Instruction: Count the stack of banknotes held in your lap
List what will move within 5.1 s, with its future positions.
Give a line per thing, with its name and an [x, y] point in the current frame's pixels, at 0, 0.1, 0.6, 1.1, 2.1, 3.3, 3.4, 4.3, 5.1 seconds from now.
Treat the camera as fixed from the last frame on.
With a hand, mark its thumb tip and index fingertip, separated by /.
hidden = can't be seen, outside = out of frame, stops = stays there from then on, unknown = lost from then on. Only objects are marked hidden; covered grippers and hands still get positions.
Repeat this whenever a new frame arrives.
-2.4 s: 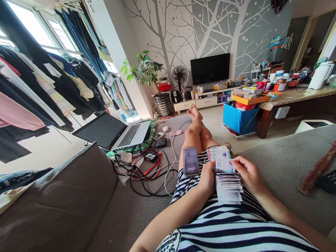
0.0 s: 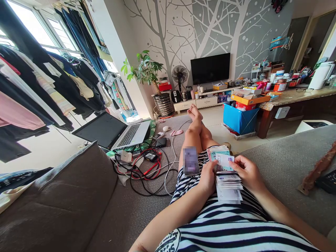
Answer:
right hand: [229, 161]/[234, 168] [229, 162]/[234, 169] [230, 163]/[231, 169] [231, 163]/[231, 170] [231, 163]/[231, 170] [231, 159]/[235, 166] [231, 159]/[235, 167] [234, 161]/[234, 169] [236, 163]/[233, 176]

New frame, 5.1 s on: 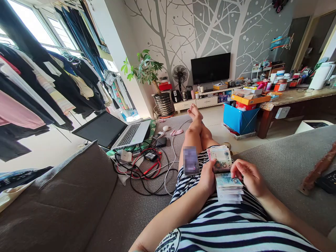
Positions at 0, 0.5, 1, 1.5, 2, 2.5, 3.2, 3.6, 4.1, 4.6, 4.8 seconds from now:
right hand: [237, 163]/[233, 176] [229, 161]/[237, 170] [231, 160]/[235, 167] [233, 162]/[234, 170] [233, 163]/[235, 172] [237, 163]/[234, 175] [232, 159]/[237, 166] [233, 158]/[235, 167] stops

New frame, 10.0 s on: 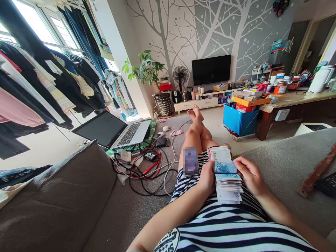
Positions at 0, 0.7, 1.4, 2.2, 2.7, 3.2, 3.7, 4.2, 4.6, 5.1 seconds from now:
right hand: [234, 162]/[234, 171] [234, 163]/[234, 171] [228, 164]/[236, 171] [234, 161]/[234, 167] [234, 162]/[234, 169] stops

